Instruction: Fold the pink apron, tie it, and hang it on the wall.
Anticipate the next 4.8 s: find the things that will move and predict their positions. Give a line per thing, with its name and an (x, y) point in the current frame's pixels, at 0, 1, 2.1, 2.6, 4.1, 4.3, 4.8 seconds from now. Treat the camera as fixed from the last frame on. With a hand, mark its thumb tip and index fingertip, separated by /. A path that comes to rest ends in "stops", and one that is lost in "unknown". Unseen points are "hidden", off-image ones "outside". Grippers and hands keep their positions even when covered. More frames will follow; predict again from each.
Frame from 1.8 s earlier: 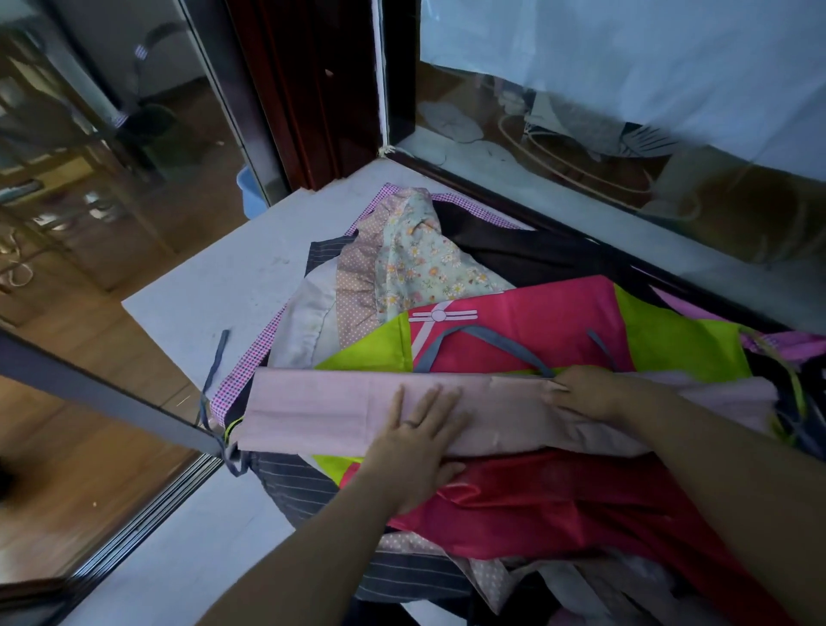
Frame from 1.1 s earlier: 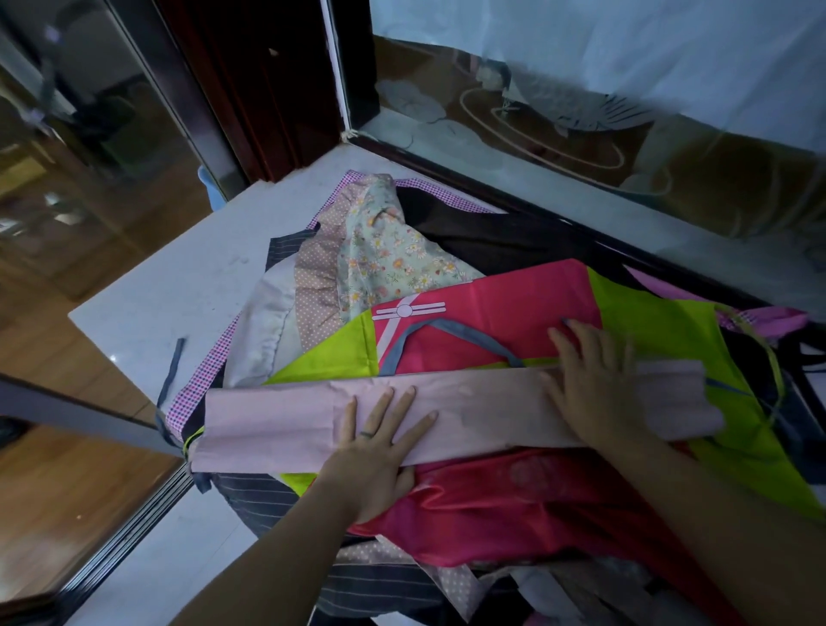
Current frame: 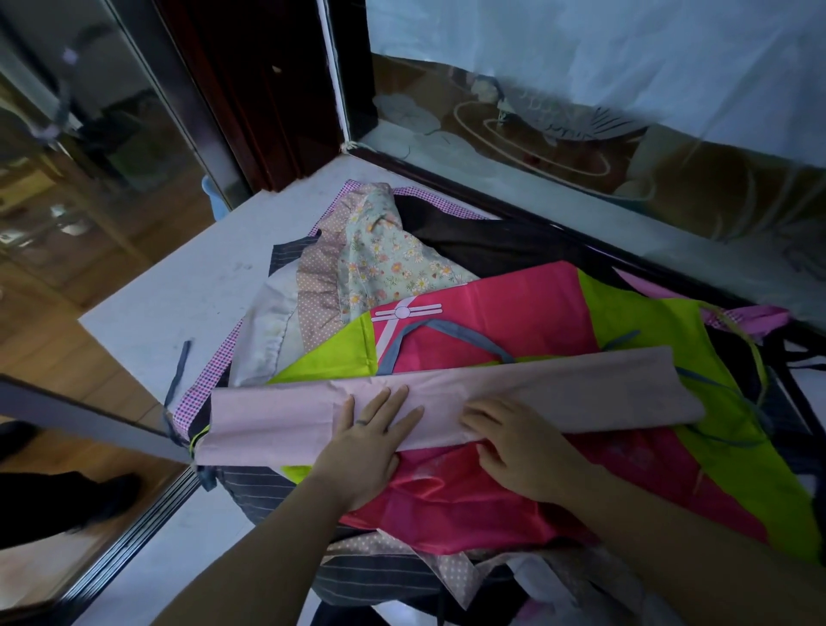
pink apron with blue straps: (452, 404) (468, 404) (461, 417) (464, 414) (496, 310) (565, 219) (584, 4)
left hand: (391, 462)/(414, 419) (260, 408)/(252, 432) (436, 442)/(426, 398) (443, 452)/(440, 395) (468, 160)/(502, 179) outside/(563, 12) outside
right hand: (481, 450)/(462, 427) (522, 394)/(525, 393) (561, 388)/(596, 404) (564, 383)/(572, 376) (527, 226)/(495, 187) (596, 125)/(547, 11) (613, 183)/outside

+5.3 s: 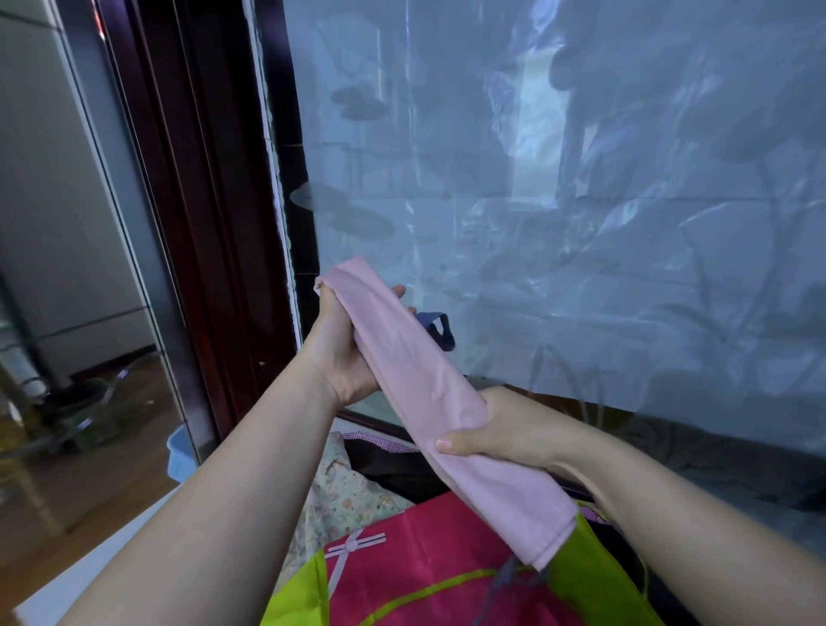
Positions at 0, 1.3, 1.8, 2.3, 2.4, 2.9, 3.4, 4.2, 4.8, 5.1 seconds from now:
pink apron with blue straps: (432, 400) (428, 402) (463, 367) (477, 399) (476, 415) (428, 426) (430, 367) (467, 404) (436, 344) (443, 330)
left hand: (335, 261)/(407, 289) (398, 359)/(447, 373) unknown
right hand: (428, 445)/(430, 435) (497, 375)/(489, 356) (486, 322)/(477, 305) (479, 347)/(474, 335) (470, 363)/(465, 348) (470, 347)/(487, 366) (430, 377)/(434, 370) (498, 331)/(500, 382) (456, 360)/(479, 384) (442, 365)/(457, 374)

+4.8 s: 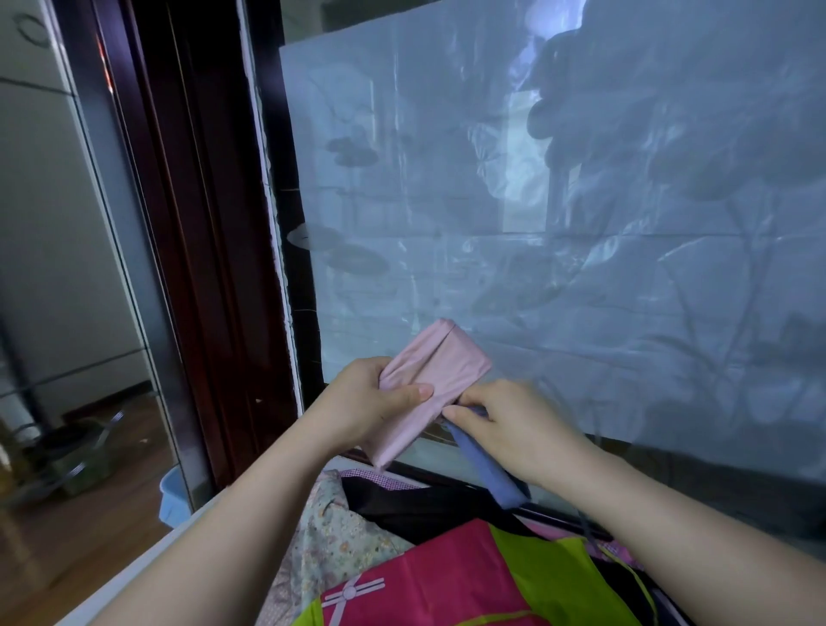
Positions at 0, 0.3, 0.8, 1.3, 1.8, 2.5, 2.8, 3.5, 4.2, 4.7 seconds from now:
pink apron with blue straps: (426, 385) (432, 371) (468, 439) (494, 397) (404, 380) (468, 437) (465, 455) (459, 399) (455, 395) (465, 371)
left hand: (431, 386)/(420, 392) (430, 368)/(406, 382) (454, 429)/(447, 404) (446, 422)/(450, 373) (377, 382)/(399, 379) (432, 453)/(438, 426) (417, 419)/(430, 426) (468, 401)/(457, 346) (447, 381)/(443, 354) (454, 353)/(452, 352)
right hand: (445, 400)/(469, 424) (432, 406)/(447, 414) (438, 401)/(484, 381) (477, 397)/(485, 413) (445, 408)/(458, 426) (444, 410)/(469, 425) (440, 417)/(466, 438) (440, 380)/(449, 399) (459, 375)/(458, 401) (458, 354)/(447, 358)

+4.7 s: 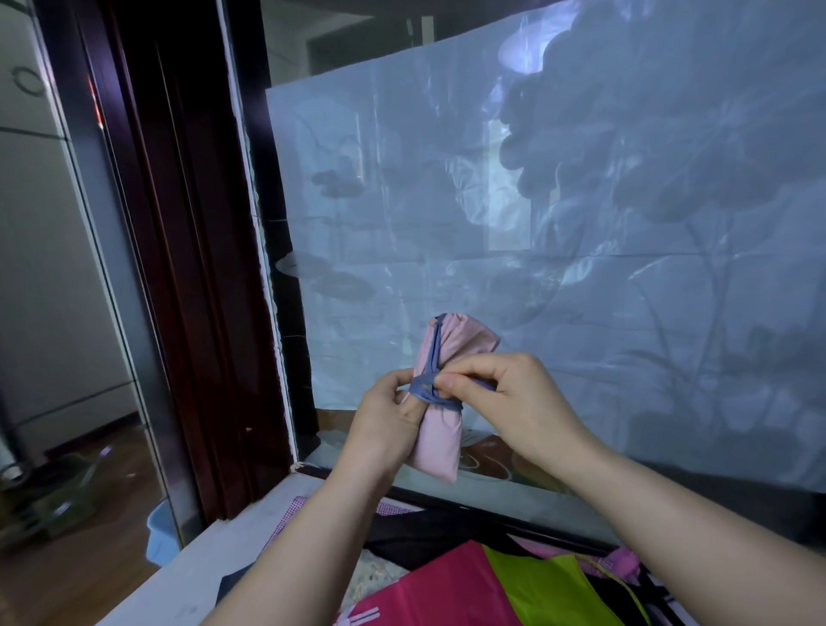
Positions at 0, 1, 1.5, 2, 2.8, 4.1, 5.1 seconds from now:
pink apron with blue straps: (445, 394) (433, 393) (433, 392) (428, 390) (444, 383) (450, 354) (450, 353)
left hand: (436, 377)/(435, 376) (418, 379)/(403, 350) (420, 375)/(403, 351) (412, 374)/(399, 348) (431, 372)/(434, 372) (440, 370)/(443, 343) (438, 356)/(441, 369)
right hand: (437, 378)/(426, 382) (438, 370)/(445, 353) (433, 369)/(425, 367) (423, 388)/(400, 366) (449, 378)/(438, 384) (442, 357)/(441, 347) (447, 355)/(441, 352)

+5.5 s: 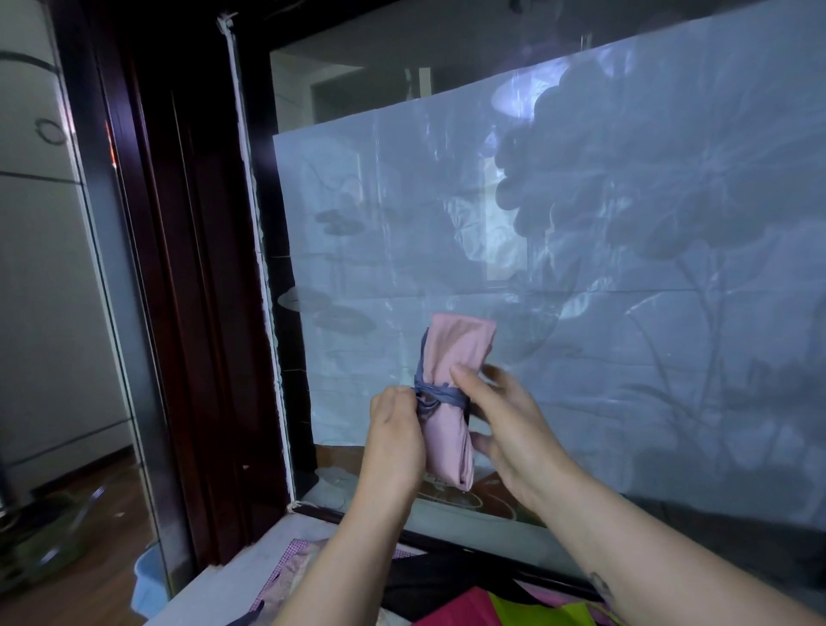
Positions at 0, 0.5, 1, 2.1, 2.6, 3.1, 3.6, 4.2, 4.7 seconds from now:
pink apron with blue straps: (449, 398) (480, 411) (490, 434) (368, 415) (400, 431) (400, 437) (544, 343) hidden hidden
left hand: (410, 389)/(433, 404) (430, 387)/(451, 412) (434, 418)/(424, 440) (363, 404)/(385, 414) (397, 408)/(420, 420) (417, 426)/(418, 417) (559, 328)/(557, 318) outside unknown
right hand: (447, 370)/(458, 362) (457, 363)/(452, 370) (477, 382)/(467, 383) (444, 396)/(441, 399) (439, 385)/(436, 380) (421, 424)/(430, 420) (619, 282)/(613, 267) unknown

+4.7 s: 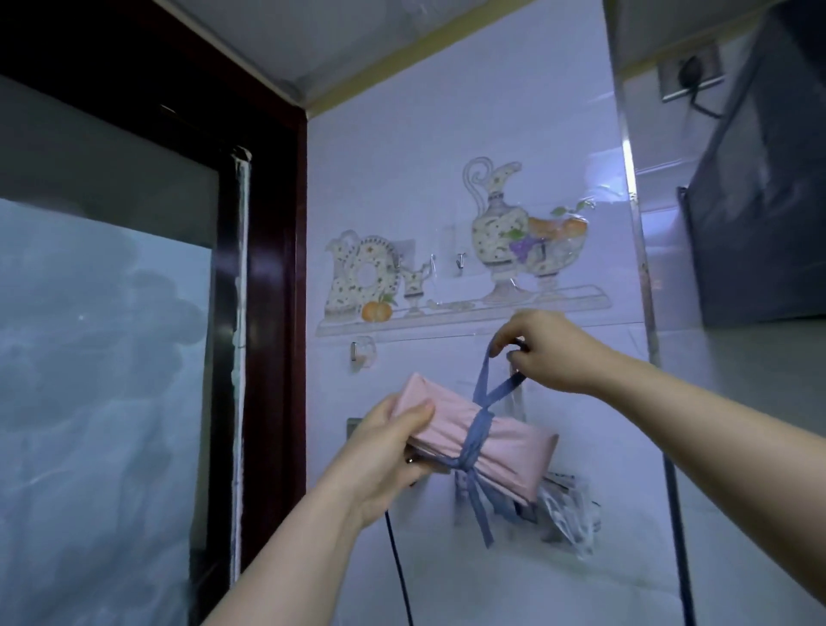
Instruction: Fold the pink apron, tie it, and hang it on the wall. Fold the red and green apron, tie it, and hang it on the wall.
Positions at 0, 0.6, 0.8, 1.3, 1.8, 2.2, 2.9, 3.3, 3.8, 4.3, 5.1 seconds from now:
pink apron with blue straps: (478, 439) (510, 443) (513, 455) (511, 473) (501, 484) (481, 485) hidden hidden hidden hidden hidden
left hand: (431, 406)/(441, 401) (471, 427)/(477, 411) (477, 441)/(483, 426) (472, 458)/(478, 445) (465, 468)/(446, 436) (258, 622)/(284, 609) unknown
right hand: (522, 348)/(488, 355) (528, 346)/(508, 356) (529, 358)/(520, 364) (507, 376)/(496, 373) (476, 465)/(491, 463) outside unknown

